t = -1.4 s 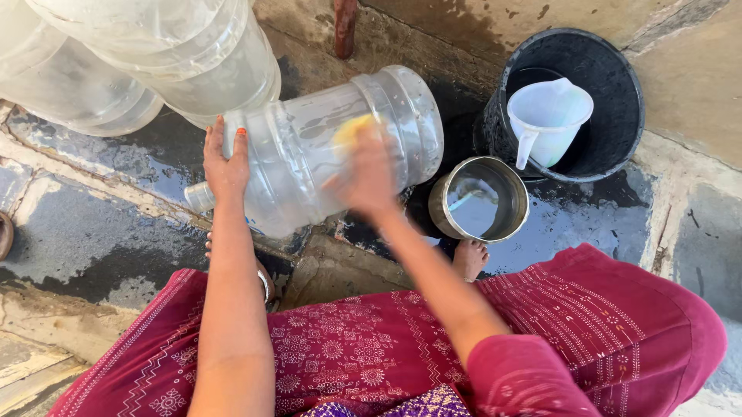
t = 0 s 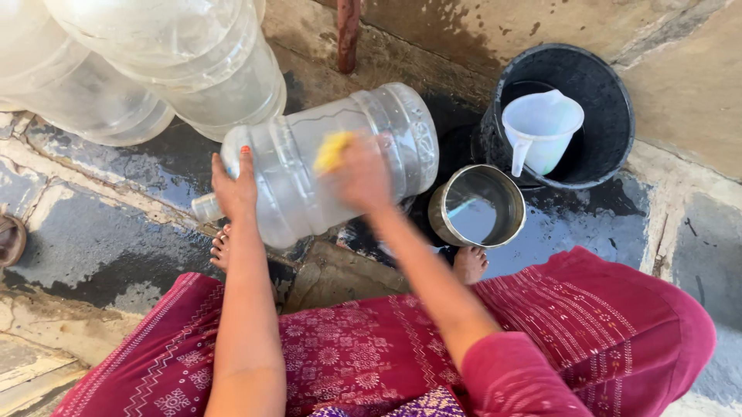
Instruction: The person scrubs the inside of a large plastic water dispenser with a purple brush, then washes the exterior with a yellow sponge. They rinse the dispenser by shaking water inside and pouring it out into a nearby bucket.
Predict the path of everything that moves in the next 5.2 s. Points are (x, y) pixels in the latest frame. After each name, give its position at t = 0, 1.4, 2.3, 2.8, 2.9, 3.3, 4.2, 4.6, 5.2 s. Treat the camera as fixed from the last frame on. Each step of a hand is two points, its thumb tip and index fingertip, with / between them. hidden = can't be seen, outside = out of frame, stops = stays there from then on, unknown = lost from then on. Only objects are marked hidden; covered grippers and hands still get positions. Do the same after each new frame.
large clear plastic water jug with blue lettering: (327, 164) (330, 174) (333, 161) (326, 153) (325, 164) (332, 163) (332, 158) (336, 165) (285, 122)
yellow sponge: (333, 152) (408, 119) (309, 189) (444, 136) (443, 137) (330, 146) (338, 184) (371, 183) (413, 182)
left hand: (247, 150)/(212, 154) (251, 162)/(215, 158) (248, 148)/(220, 144) (234, 187)/(217, 175) (238, 174)/(217, 168) (241, 152)/(219, 157) (242, 146)/(220, 151) (210, 190)/(219, 200) (171, 105)/(126, 36)
right hand: (325, 177)/(339, 159) (388, 116)/(412, 110) (287, 224)/(289, 183) (442, 138)/(443, 135) (436, 128)/(439, 134) (318, 180)/(347, 147) (337, 216)/(337, 186) (454, 141)/(445, 147) (437, 145)/(403, 157)

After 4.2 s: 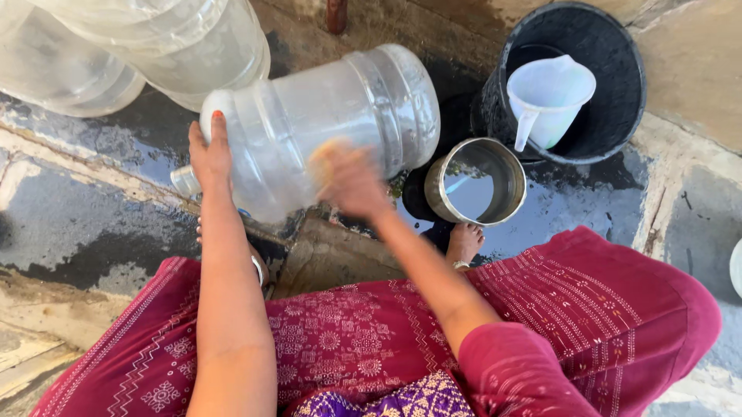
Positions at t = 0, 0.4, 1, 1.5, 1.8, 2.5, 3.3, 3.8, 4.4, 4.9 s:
large clear plastic water jug with blue lettering: (318, 131) (323, 139) (261, 91) (330, 109) (301, 170) (313, 78) outside (464, 36) outside (480, 107)
yellow sponge: (325, 159) (359, 157) (403, 155) (414, 247) stops
left hand: (218, 118)/(195, 124) (187, 166)/(198, 177) (118, 68)/outside unknown
right hand: (325, 193)/(324, 162) (448, 111)/(438, 118) (430, 116)/(394, 129) (551, 104)/(506, 59) (431, 132)/(388, 135) (539, 90)/(508, 59) outside outside outside (720, 58)/(702, 70)

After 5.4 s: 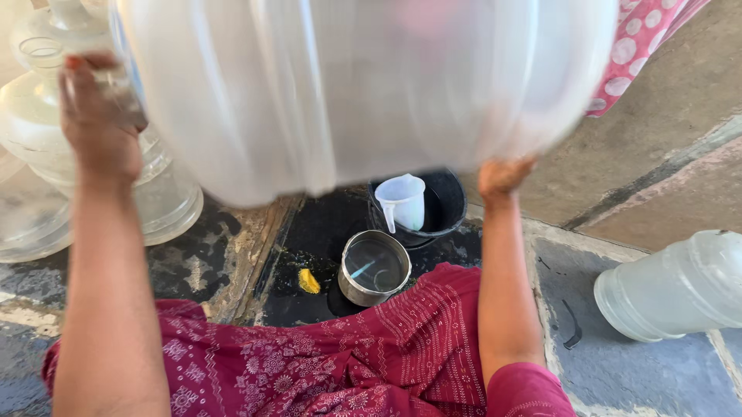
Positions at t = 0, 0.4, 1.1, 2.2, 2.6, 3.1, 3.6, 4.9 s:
large clear plastic water jug with blue lettering: (359, 75) (352, 113) (362, 74) (345, 96) (337, 122) (334, 94) (353, 101) (337, 171)
left hand: (106, 79)/(119, 79) (159, 111)/(172, 134) (97, 83)/(90, 76) (91, 83)/(84, 75) (131, 101)/(140, 128) (128, 109)/(124, 104) (130, 93)/(144, 112) (191, 142)/(188, 164)
right hand: (534, 127)/(511, 104) (497, 126)/(485, 122) (511, 126)/(498, 107) (507, 132)/(498, 113) (503, 138)/(487, 122) (480, 141)/(479, 125) (515, 140)/(508, 122) (444, 136)/(450, 150)

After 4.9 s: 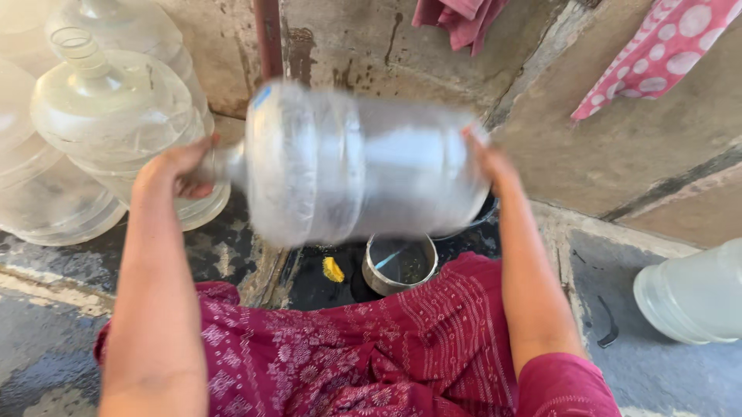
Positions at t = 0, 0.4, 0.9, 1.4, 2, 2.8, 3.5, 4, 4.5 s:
large clear plastic water jug with blue lettering: (362, 166) (340, 87) (360, 106) (359, 129) (353, 141) (377, 96) (369, 82) (358, 99) (353, 115)
left hand: (217, 136)/(213, 157) (132, 110)/(123, 96) (150, 109)/(159, 130) (172, 134)/(172, 141) (178, 137)/(174, 157) (94, 81)/(101, 98) (136, 97)/(129, 85) (122, 94)/(135, 106) (147, 112)/(144, 109)
right hand: (476, 129)/(480, 144) (513, 140)/(504, 138) (531, 118)/(518, 106) (497, 137)/(495, 130) (512, 140)/(491, 134) (522, 142)/(515, 125) (535, 144)/(532, 118) (532, 132)/(521, 115) (499, 132)/(503, 125)

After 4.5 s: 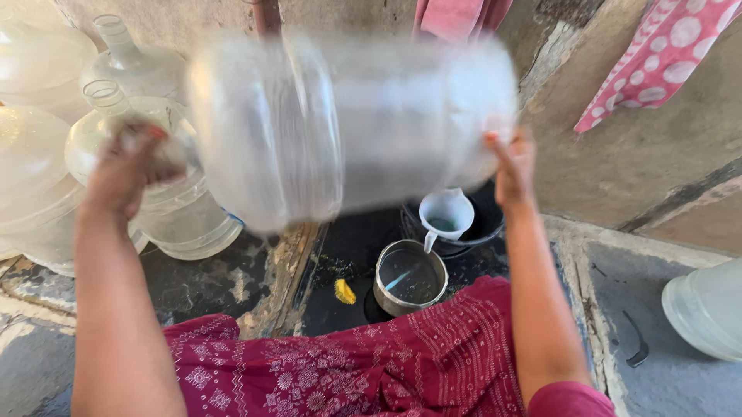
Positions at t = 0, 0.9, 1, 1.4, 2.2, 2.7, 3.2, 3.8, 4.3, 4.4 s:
large clear plastic water jug with blue lettering: (348, 130) (344, 192) (343, 139) (383, 117) (360, 102) (346, 177) (352, 99) (353, 171) (339, 98) (353, 108)
left hand: (158, 138)/(156, 136) (192, 161)/(181, 176) (161, 137)/(150, 136) (139, 123)/(156, 131) (117, 120)/(122, 121) (174, 157)/(193, 195) (122, 142)/(123, 131) (178, 152)/(190, 180) (121, 132)/(119, 121) (124, 129)/(121, 125)
right hand: (489, 138)/(495, 131) (447, 151)/(461, 159) (484, 131)/(496, 127) (529, 127)/(520, 108) (535, 135)/(526, 111) (490, 148)/(484, 142) (522, 142)/(515, 121) (493, 137)/(476, 153) (547, 134)/(526, 111) (548, 134)/(526, 111)

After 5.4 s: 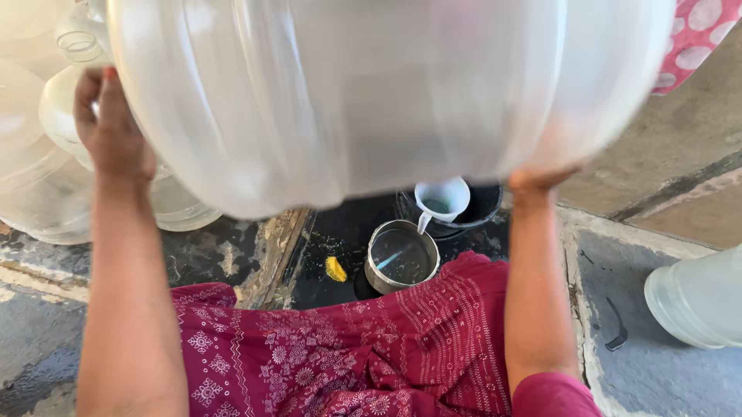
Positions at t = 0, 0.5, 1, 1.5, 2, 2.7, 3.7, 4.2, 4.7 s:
large clear plastic water jug with blue lettering: (383, 81) (349, 153) (344, 71) (346, 98) (344, 70) (288, 118) (316, 125) (326, 121) (308, 72)
left hand: (109, 70)/(112, 82) (172, 109)/(178, 138) (94, 97)/(88, 85) (129, 88)/(144, 98) (119, 88)/(107, 70) (47, 67)/(47, 37) (140, 62)/(142, 39) (229, 95)/(192, 72) (115, 77)/outside
right hand: (565, 124)/(552, 92) (492, 123)/(485, 121) (565, 114)/(536, 88) (530, 113)/(510, 96) (530, 123)/(524, 98) (472, 135)/(425, 146) (382, 100)/(412, 49) (476, 148)/(457, 166) (526, 119)/(494, 102)

